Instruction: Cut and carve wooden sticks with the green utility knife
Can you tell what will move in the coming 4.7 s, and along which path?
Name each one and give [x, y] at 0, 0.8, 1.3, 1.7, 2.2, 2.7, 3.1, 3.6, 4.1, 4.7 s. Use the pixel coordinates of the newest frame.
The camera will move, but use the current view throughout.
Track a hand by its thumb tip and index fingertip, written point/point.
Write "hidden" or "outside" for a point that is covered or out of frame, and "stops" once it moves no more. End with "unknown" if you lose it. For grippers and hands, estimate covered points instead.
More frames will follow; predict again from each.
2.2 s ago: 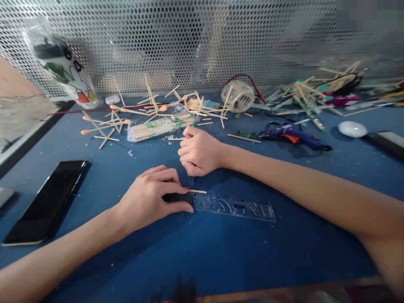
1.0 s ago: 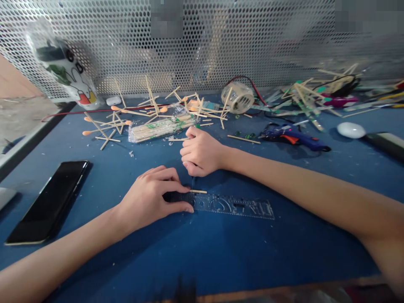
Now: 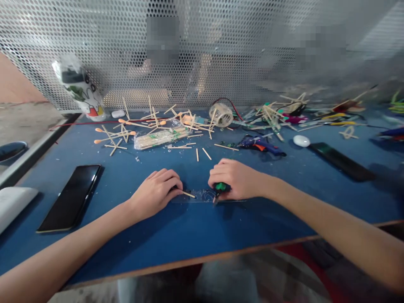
green utility knife: [220, 187] [243, 167] [202, 195] [202, 201] [202, 206] stops
clear plastic ruler: [211, 196] [227, 167] [233, 170] stops
thin wooden stick: [186, 194] [185, 207] [180, 211] [182, 221] [183, 223] stops
left hand: [182, 189]/[180, 191] [179, 199]/[186, 205] [176, 204]/[181, 211] [178, 214]/[183, 218] [179, 217]/[182, 222] [179, 214]/[181, 219] [179, 216]/[180, 221] [179, 216]/[180, 222] [179, 217]/[178, 224] [179, 217]/[177, 225]
right hand: [215, 201]/[217, 188] [230, 176]/[233, 168] [196, 212]/[203, 192] [196, 214]/[201, 198] [197, 217]/[201, 202] [197, 217]/[201, 203] [196, 214]/[201, 201] stops

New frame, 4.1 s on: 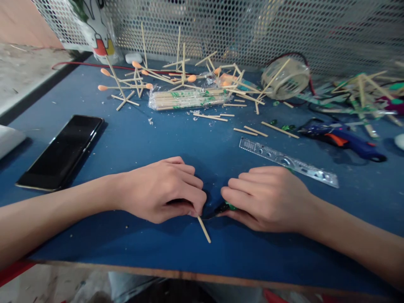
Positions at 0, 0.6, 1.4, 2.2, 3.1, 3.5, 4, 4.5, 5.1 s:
green utility knife: [232, 206] [233, 205] [229, 212] [233, 206] [234, 203] [233, 205] [232, 208] [226, 213] [229, 211]
right hand: [220, 211]/[231, 200] [221, 212]/[232, 198] [216, 214]/[232, 207] [221, 214]/[233, 200] [222, 213]/[233, 197] [221, 211]/[233, 198] [222, 212]/[233, 199] [215, 215]/[233, 209] [220, 217]/[230, 203]

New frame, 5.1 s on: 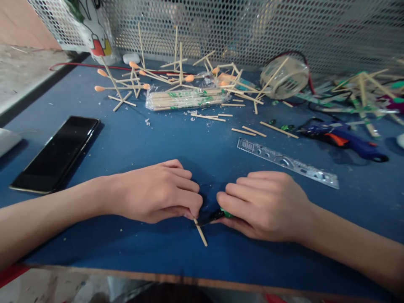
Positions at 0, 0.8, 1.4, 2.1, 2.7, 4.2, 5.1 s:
green utility knife: [226, 214] [228, 211] [228, 211] [231, 207] [235, 203] [246, 201] [246, 205]

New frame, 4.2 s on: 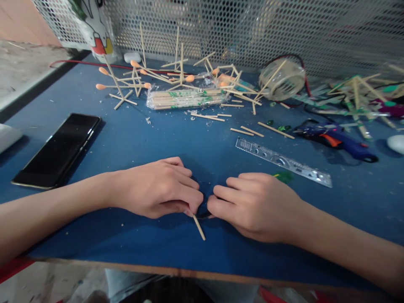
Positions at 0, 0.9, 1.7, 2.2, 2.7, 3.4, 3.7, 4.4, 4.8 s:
right hand: [217, 205]/[220, 210] [213, 204]/[219, 207] [210, 215]/[220, 205] [209, 211]/[221, 208] [208, 212]/[222, 210] [210, 217]/[222, 208] [209, 215]/[221, 207] [210, 210]/[222, 209] [208, 211]/[220, 211]

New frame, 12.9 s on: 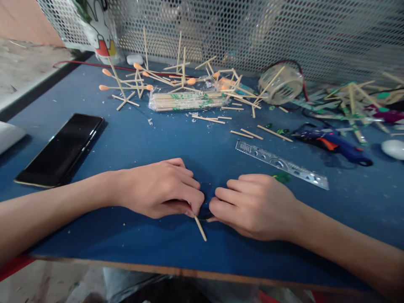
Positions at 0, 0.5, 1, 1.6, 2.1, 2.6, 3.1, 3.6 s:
green utility knife: [245, 199] [244, 199] [244, 198] [243, 199] [244, 197] [244, 203] [246, 198] [226, 209]
thin wooden stick: [198, 222] [198, 222] [198, 222] [200, 222] [199, 221] [198, 222] [200, 222] [195, 145]
left hand: [194, 211]/[189, 219] [195, 211]/[190, 218] [194, 212]/[189, 218] [195, 210]/[191, 218] [196, 211]/[191, 217] [194, 210]/[191, 218] [197, 211]/[192, 218] [193, 148]/[189, 151]
right hand: [212, 211]/[227, 212] [211, 213]/[226, 211] [210, 215]/[226, 211] [208, 216]/[221, 212] [210, 215]/[224, 210] [211, 211]/[221, 213] [214, 222]/[225, 211] [216, 216]/[219, 200]

